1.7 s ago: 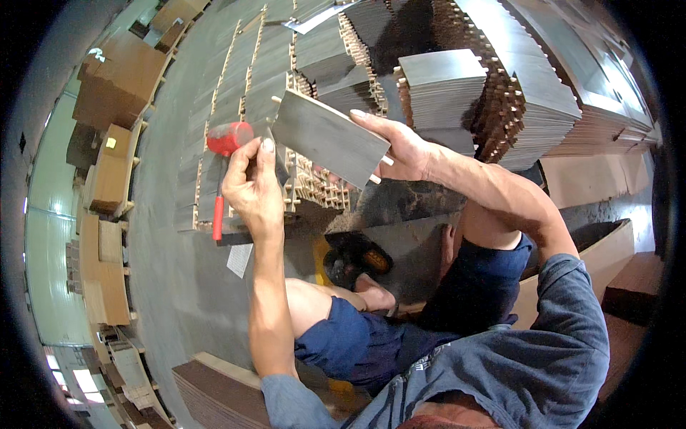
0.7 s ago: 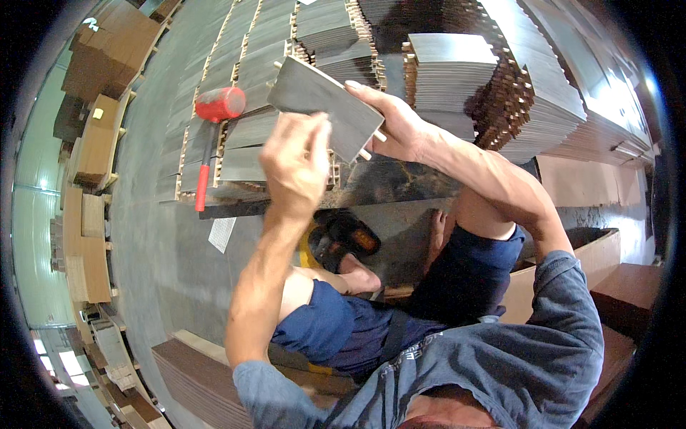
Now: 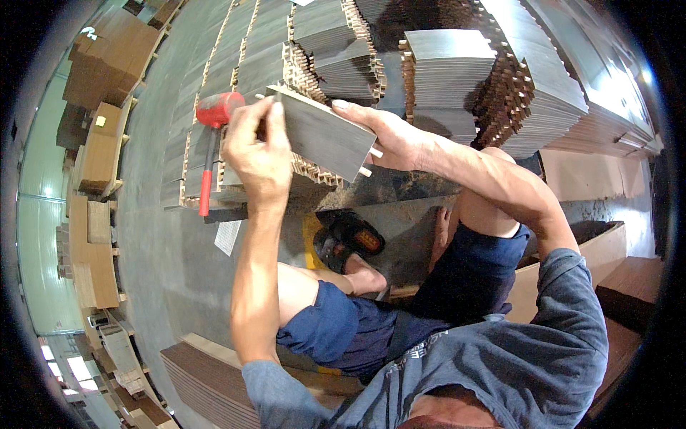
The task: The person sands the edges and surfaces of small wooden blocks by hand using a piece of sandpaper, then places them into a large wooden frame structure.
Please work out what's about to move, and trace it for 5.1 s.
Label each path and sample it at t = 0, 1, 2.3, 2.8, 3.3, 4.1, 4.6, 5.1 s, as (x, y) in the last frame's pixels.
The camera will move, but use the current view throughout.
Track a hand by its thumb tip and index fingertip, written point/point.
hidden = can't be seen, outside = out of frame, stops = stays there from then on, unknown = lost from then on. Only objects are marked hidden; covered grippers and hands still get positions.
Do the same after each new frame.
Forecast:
grey wooden panel with dowels: (323, 134) (309, 129) (321, 130) (320, 130) (322, 126) (408, 140) (436, 121) (437, 117)
thin grey sanding strip: (275, 100) (269, 151) (251, 145) (275, 120) (269, 110) (274, 163) (298, 154) (300, 154)
left hand: (275, 108)/(272, 102) (252, 135)/(246, 128) (235, 129)/(228, 121) (272, 128)/(269, 120) (267, 120)/(265, 112) (268, 174)/(264, 166) (292, 164)/(287, 157) (292, 164)/(289, 158)
right hand: (336, 104)/(321, 123) (345, 104)/(325, 110) (345, 101)/(323, 129) (336, 103)/(317, 127) (342, 98)/(323, 127) (427, 159)/(406, 118) (455, 135)/(437, 109) (456, 138)/(448, 112)

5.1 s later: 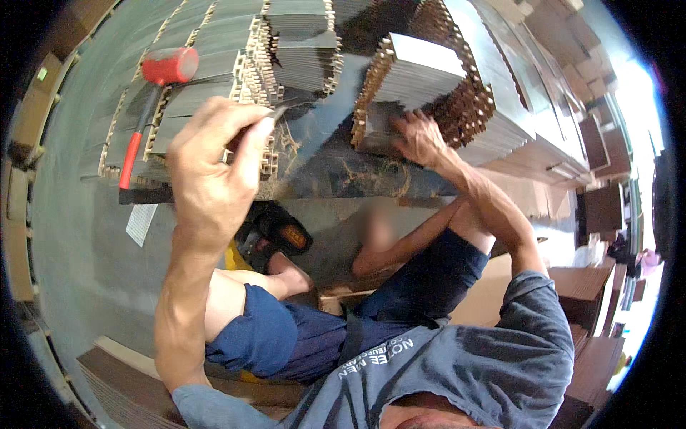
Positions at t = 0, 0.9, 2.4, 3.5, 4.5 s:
grey wooden panel with dowels: (303, 60) (307, 61) (293, 85) (294, 110) (294, 83)
thin grey sanding strip: (277, 113) hidden (214, 71) (223, 60) (361, 152)
left hand: (263, 123)/(264, 114) (314, 195)/(312, 192) (205, 83)/(202, 77) (218, 70)/(217, 64) (343, 169)/(351, 157)
right hand: (399, 144)/(395, 118) (323, 69)/(328, 39) (339, 55)/(281, 80) (323, 80)/(278, 113) (328, 62)/(291, 85)

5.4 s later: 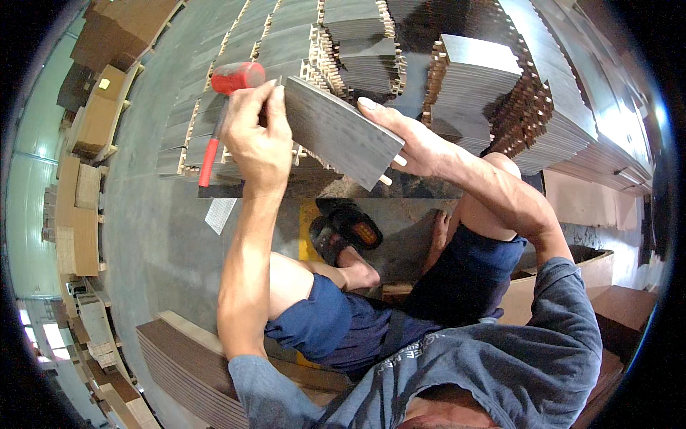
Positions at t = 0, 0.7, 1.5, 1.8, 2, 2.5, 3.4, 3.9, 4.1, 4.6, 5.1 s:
grey wooden panel with dowels: (342, 132) (335, 94) (343, 118) (336, 125) (339, 124) (339, 124) (344, 120) (333, 107) (396, 82) (462, 123) (457, 127)
thin grey sanding strip: (280, 83) (296, 131) (277, 124) (263, 90) (289, 92) (291, 83) (293, 138) (307, 133) (294, 134) (272, 154) (256, 161)
left hand: (278, 90)/(274, 85) (281, 109)/(277, 98) (266, 102)/(261, 92) (261, 100)/(257, 92) (287, 100)/(283, 94) (290, 91)/(287, 86) (283, 113)/(279, 104) (300, 109)/(297, 102) (283, 106)/(280, 94) (260, 131)/(261, 121) (244, 137)/(246, 129)
right hand: (366, 101)/(338, 130) (353, 133)/(360, 62) (376, 89)/(331, 119) (367, 98)/(332, 123) (369, 96)/(343, 123) (362, 102)/(338, 121) (375, 94)/(346, 109) (354, 152)/(357, 71) (424, 119)/(420, 52) (480, 146)/(463, 107) (466, 136)/(460, 111)

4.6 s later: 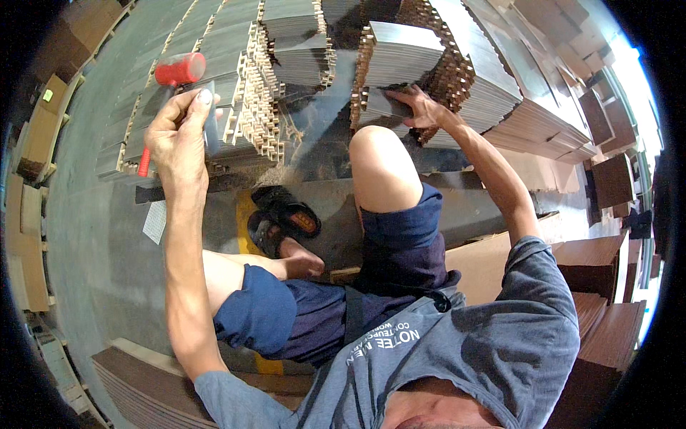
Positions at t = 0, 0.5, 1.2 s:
thin grey sanding strip: (212, 120) (196, 131) (180, 134)
left hand: (203, 96)/(204, 90) (187, 104)/(189, 99) (166, 110)/(170, 106)
right hand: (407, 124)/(388, 90) (393, 115)/(386, 93) (391, 173)/(390, 162)

